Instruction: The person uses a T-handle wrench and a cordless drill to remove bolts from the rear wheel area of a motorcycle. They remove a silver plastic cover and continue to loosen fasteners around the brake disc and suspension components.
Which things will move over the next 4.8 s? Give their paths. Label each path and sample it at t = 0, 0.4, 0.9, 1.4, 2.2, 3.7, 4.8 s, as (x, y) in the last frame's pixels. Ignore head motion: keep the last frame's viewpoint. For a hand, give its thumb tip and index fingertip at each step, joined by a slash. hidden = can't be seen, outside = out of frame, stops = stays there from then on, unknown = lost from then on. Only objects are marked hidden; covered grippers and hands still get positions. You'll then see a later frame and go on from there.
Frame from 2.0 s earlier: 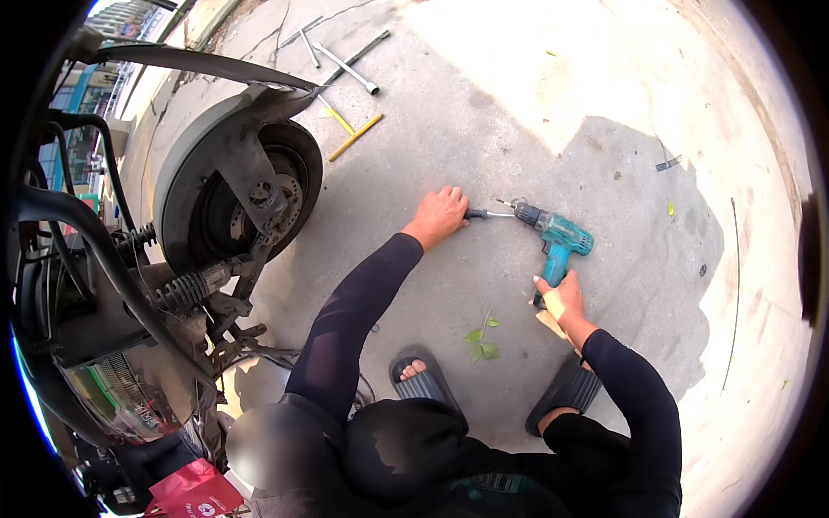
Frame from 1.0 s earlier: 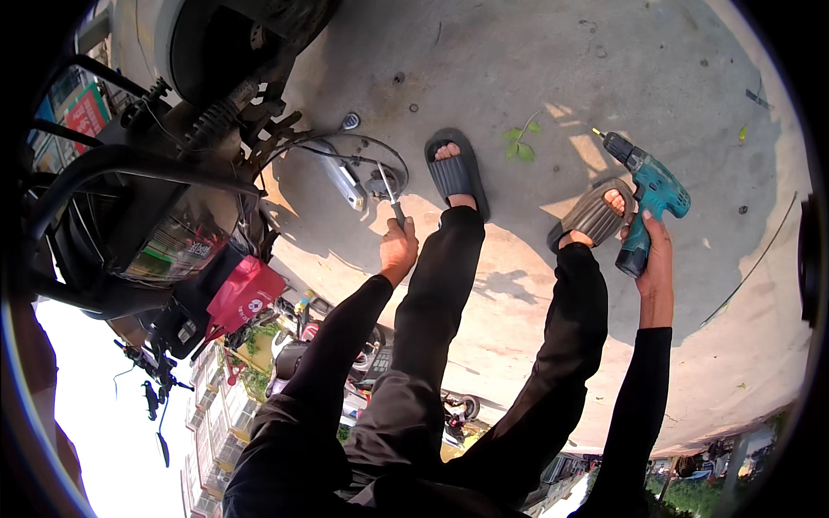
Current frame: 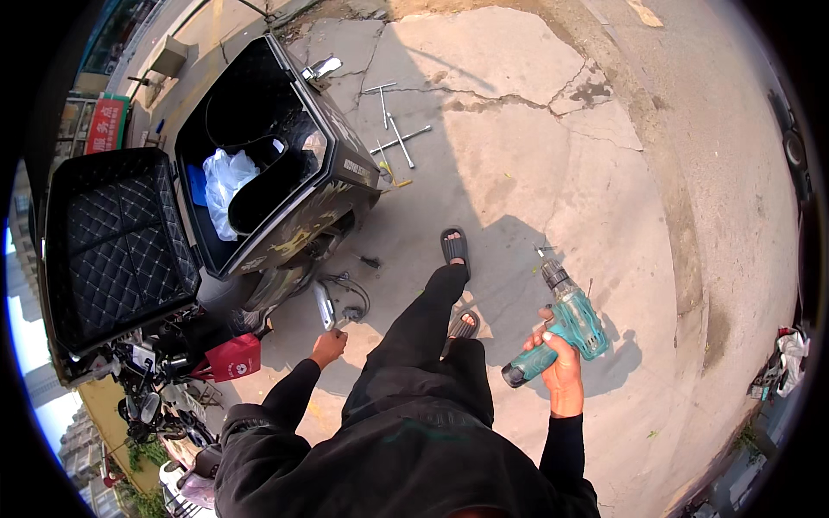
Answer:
teal cordless drill: (570, 324) (608, 317) (627, 190) outside (316, 1) (306, 151) (295, 147)
silver T-handle wrench: (383, 104) (383, 104) (383, 104) (383, 104) (383, 104) (385, 99) (312, 144)
left hand: (344, 333)/(343, 338) (381, 303)/(381, 314) (434, 233)/(439, 245) (444, 142)/(452, 157) (424, 44)/(433, 42) (389, 114)/(396, 114) (317, 182)/(321, 178)
right hand: (545, 336)/(544, 316) (597, 337)/(598, 336) (628, 222)/(630, 224) outside outside (307, 144)/(303, 143) (295, 126)/(313, 139)

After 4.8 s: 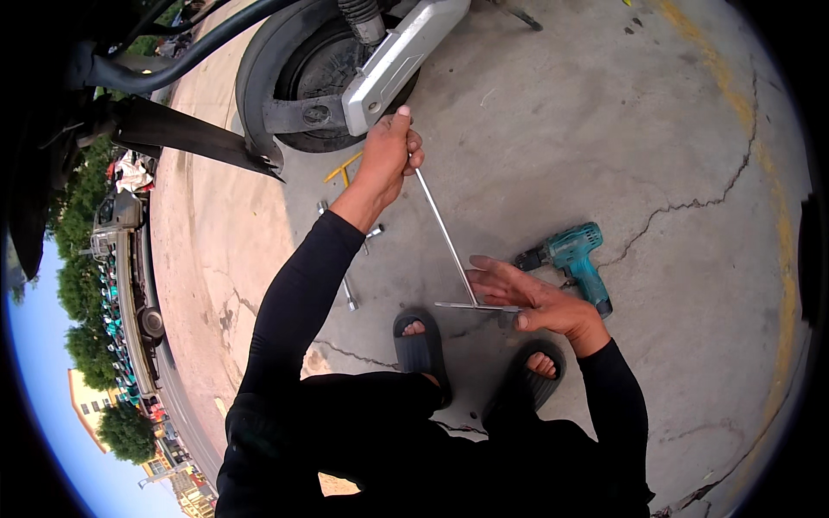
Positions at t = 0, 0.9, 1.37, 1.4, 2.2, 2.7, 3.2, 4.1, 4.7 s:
silver T-handle wrench: (447, 237) (443, 180) (430, 166) (421, 170) (432, 166) (426, 167) (431, 161) (441, 160) (442, 177)
left hand: (408, 108)/(414, 125) (398, 109)/(406, 126) (553, 203)/(524, 222) (562, 200)/(528, 230) (565, 204)/(531, 224) (558, 207)/(527, 228) (554, 222)/(526, 235) (420, 150)/(422, 145) (403, 105)/(410, 112)
right hand: (515, 326)/(479, 265) (472, 216)/(449, 219) (459, 224)/(449, 220) (458, 225)/(448, 221) (464, 227)/(452, 229) (465, 232)/(462, 219) (470, 211)/(467, 200) (487, 189)/(483, 182) (479, 211)/(465, 204)

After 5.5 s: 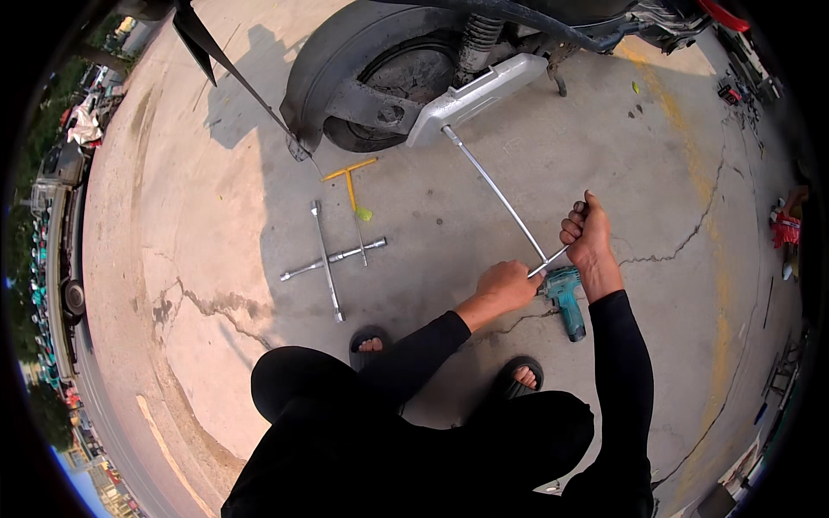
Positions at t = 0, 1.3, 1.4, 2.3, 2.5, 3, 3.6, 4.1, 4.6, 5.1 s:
silver T-handle wrench: (499, 194) (482, 200) (483, 202) (478, 202) (474, 205) (486, 199) (495, 199) (486, 204) (479, 197) (488, 203)
left hand: (543, 272)/(520, 286) (533, 246)/(536, 270) (531, 236)/(540, 263) (530, 269)/(512, 223) (533, 275)/(505, 282) (537, 263)/(518, 270) (541, 236)/(537, 227) (546, 278)/(517, 288) (524, 264)/(511, 274) (553, 247)/(529, 220)
right hand: (587, 189)/(580, 205) (485, 294)/(512, 298) (471, 307)/(493, 308) (550, 202)/(530, 213) (545, 206)/(542, 232) (552, 217)/(566, 250) (523, 279)/(516, 246) (549, 206)/(537, 229) (541, 248)/(545, 268) (555, 235)/(556, 208)

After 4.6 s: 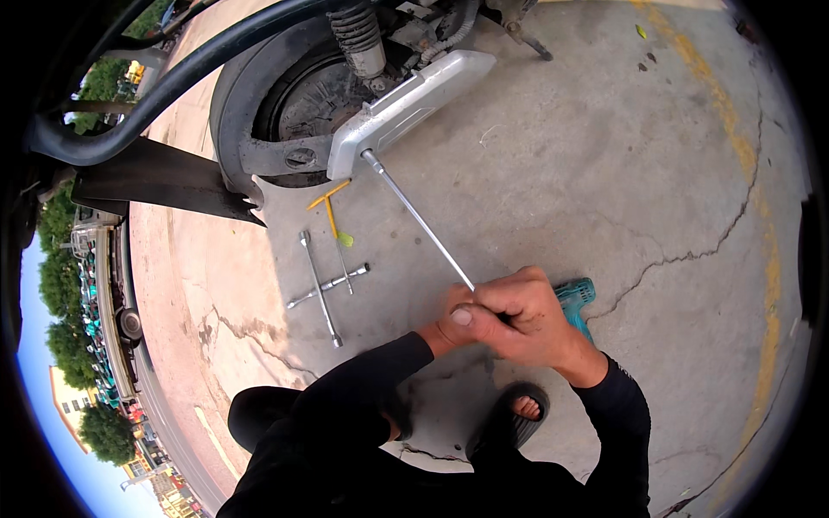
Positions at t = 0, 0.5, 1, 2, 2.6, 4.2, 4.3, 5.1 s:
silver T-handle wrench: (426, 227) (436, 234) (436, 231) (433, 223) (438, 229) (455, 231) (452, 233) (449, 236)
left hand: (507, 295)/(500, 302) (537, 279)/(516, 238) (498, 340)/(478, 327) (500, 287)/(488, 235) (523, 302)/(514, 304) (499, 283)/(484, 304) (491, 294)/(478, 318) (492, 277)/(486, 308)
right hand: (459, 316)/(487, 330) (515, 279)/(531, 231) (551, 211)/(544, 249) (539, 216)/(494, 222) (494, 258)/(514, 304) (517, 314)/(492, 314) (515, 305)/(490, 303) (567, 332)/(517, 331)

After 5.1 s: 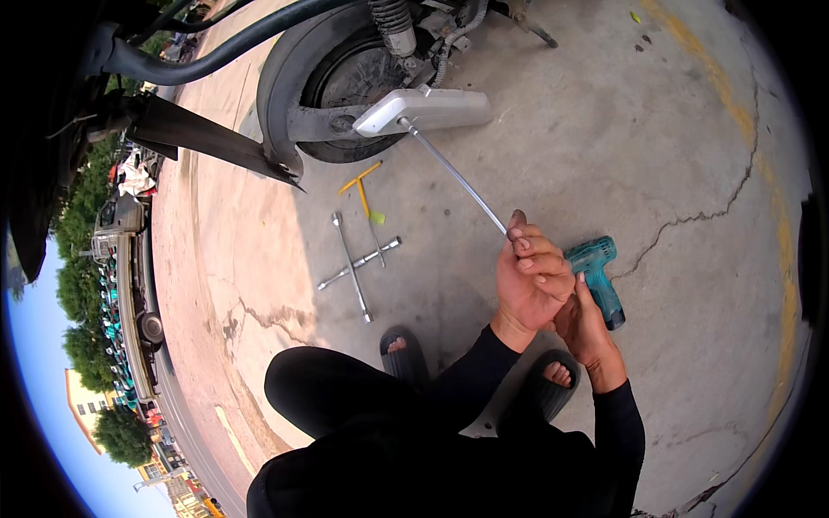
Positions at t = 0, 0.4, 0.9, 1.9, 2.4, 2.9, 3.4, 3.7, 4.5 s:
silver T-handle wrench: (466, 185) (449, 188) (472, 198) (469, 173) (477, 183) (613, 223) (666, 246) (647, 257) (443, 262)
silver plastic swingarm cover: (424, 110) (424, 110) (424, 110) (408, 111) (428, 114) (574, 131) (640, 155) (631, 151) (631, 151)
left hand: (508, 217)/(507, 231) (437, 256)/(480, 278) (441, 129)/(457, 158) (371, 121)/(404, 133) (394, 122)/(417, 133) (536, 161)/(558, 160) (590, 163)/(585, 172) (562, 226)/(559, 218) (403, 230)/(408, 246)
right hand: (585, 272)/(538, 279) (503, 250)/(498, 236) (493, 231)/(508, 222) (492, 215)/(505, 228) (503, 223)/(513, 219) (634, 262)/(638, 253) (677, 272)/(682, 269) (660, 293)/(660, 289) (491, 278)/(468, 275)

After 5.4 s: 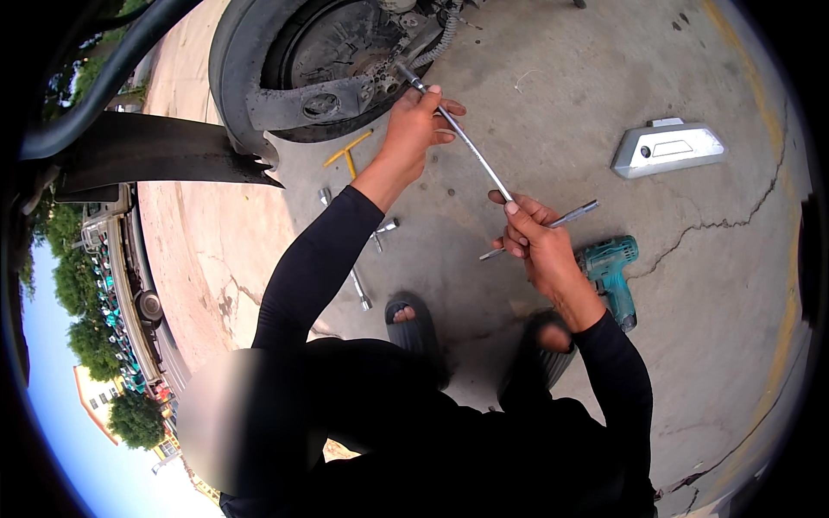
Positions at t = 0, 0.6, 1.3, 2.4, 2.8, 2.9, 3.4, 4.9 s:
silver T-handle wrench: (477, 155) (479, 142) (497, 135) (477, 145) (474, 146) (481, 149) (477, 155) (470, 153)
left hand: (438, 84)/(442, 99) (536, 258)/(517, 247) (556, 228)/(532, 243) (573, 172)/(582, 181) (523, 183)/(502, 209) (534, 185)/(509, 212) (537, 192)/(548, 201) (546, 180)/(550, 200)
right hand: (510, 203)/(491, 200) (523, 187)/(524, 173) (615, 137)/(616, 162) (427, 297)/(457, 276) (515, 194)/(493, 201) (512, 192)/(491, 197) (469, 234)/(499, 242) (486, 360)/(482, 289)

